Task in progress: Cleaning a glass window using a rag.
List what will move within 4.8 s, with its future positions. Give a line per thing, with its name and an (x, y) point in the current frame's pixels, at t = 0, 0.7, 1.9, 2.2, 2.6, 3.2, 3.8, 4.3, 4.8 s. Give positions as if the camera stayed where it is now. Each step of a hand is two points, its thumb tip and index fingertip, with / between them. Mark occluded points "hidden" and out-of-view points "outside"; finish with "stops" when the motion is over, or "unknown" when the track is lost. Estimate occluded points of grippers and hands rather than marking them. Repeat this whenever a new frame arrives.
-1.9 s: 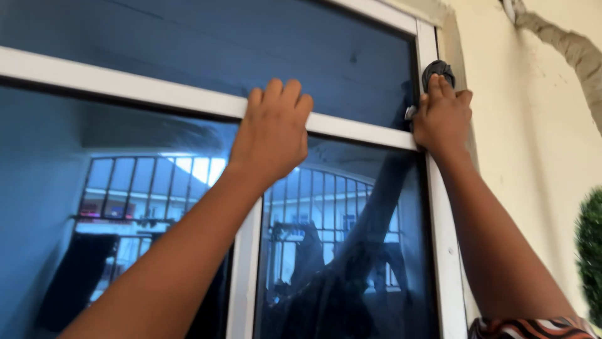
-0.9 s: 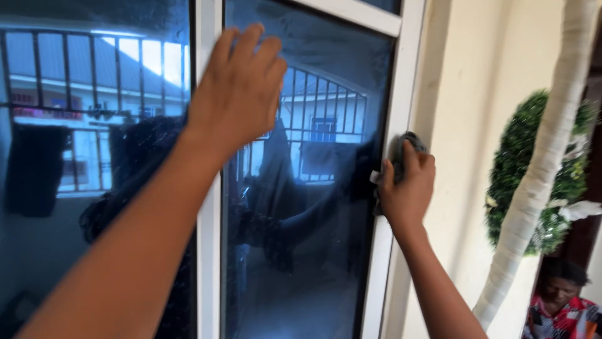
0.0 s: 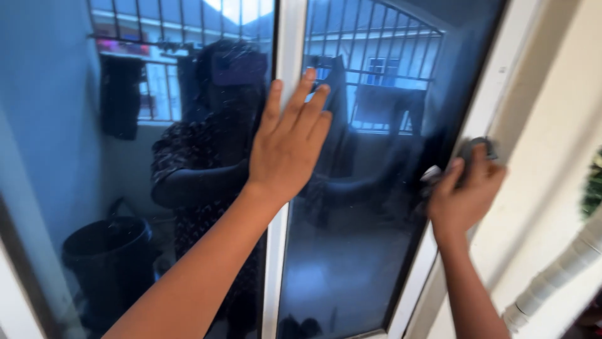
dark grey rag: (470, 158) outside (383, 338) outside outside (323, 333) outside (293, 297) (271, 294)
left hand: (321, 123)/(321, 119) (322, 117)/(329, 114) (311, 249)/(315, 238) (304, 251)/(309, 243) (309, 258)/(311, 246) (180, 329)/(210, 300) outside outside/(146, 332) outside
right hand: (455, 167)/(475, 156) (387, 320)/(398, 325) (386, 319)/(389, 315) (347, 324)/(364, 315) (349, 325)/(363, 319) (333, 305)/(327, 295) (335, 317)/(288, 296) (282, 300)/(296, 265) (271, 321)/(251, 299)

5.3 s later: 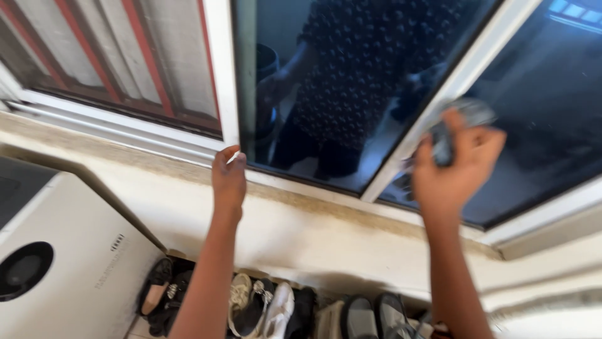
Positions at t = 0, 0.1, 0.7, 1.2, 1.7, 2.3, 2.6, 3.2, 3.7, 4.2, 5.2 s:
dark grey rag: (451, 134) (457, 128) (359, 193) (235, 52) (236, 97) (232, 135) (235, 168) (217, 187) (231, 185) (234, 190) (236, 193)
left hand: (244, 157)/(240, 151) (244, 156)/(238, 144) (246, 136)/(230, 118) (242, 127)/(233, 106) (244, 145)/(240, 120) (239, 143)/(239, 125) (233, 151)/(229, 140) (216, 174)/(225, 173) (204, 156)/(217, 164) (205, 154)/(218, 163) (238, 146)/(238, 161)
right hand: (425, 147)/(441, 120) (435, 137)/(454, 108) (351, 180)/(364, 165) (225, 75)/(221, 61) (232, 103)/(228, 86) (230, 139)/(223, 125) (230, 146)/(233, 141) (235, 171)/(231, 168) (266, 167)/(265, 163) (274, 167)/(272, 165) (249, 187)/(259, 197)

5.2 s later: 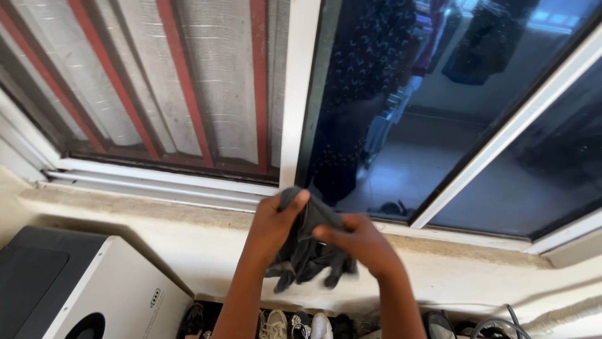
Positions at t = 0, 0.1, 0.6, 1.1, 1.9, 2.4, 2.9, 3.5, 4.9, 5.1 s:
dark grey rag: (309, 240) (331, 223) (587, 48) (527, 117) (499, 143) (501, 133) (521, 156) (487, 179) (517, 135) (498, 148)
left hand: (308, 194)/(305, 206) (305, 168)/(290, 167) (312, 69)/(285, 57) (311, 69)/(287, 64) (311, 74)/(287, 68) (311, 75)/(287, 68) (313, 74)/(288, 66) (309, 74)/(285, 66) (315, 76)/(290, 72) (312, 76)/(288, 72)
right hand: (321, 232)/(328, 239) (368, 212)/(365, 220) (561, 63)/outside (499, 114)/(562, 107) (506, 123)/(529, 120) (495, 137)/(519, 118) (490, 151)/(552, 139) (481, 163)/(508, 158) (521, 126)/(541, 119) (499, 137)/(519, 127)

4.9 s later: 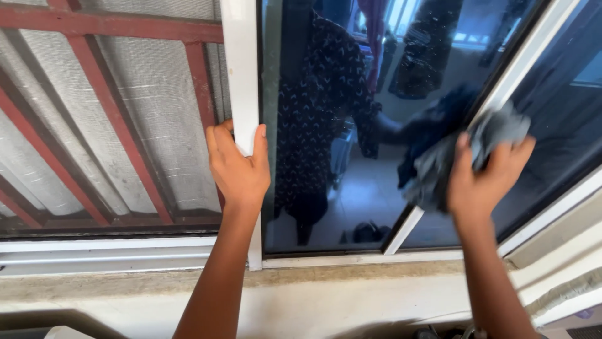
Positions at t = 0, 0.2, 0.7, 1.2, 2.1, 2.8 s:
dark grey rag: (461, 155) (448, 168) (464, 171) (405, 240) (375, 281) (335, 290)
left hand: (264, 126)/(238, 125) (261, 126)/(236, 126) (261, 126)/(236, 127) (263, 126)/(236, 127) (265, 126)/(238, 128) (259, 155)/(242, 157)
right hand: (462, 147)/(477, 139) (446, 157)/(461, 146) (457, 169)/(470, 160) (410, 221)/(417, 212) (372, 269)/(381, 266) (348, 264)/(352, 264)

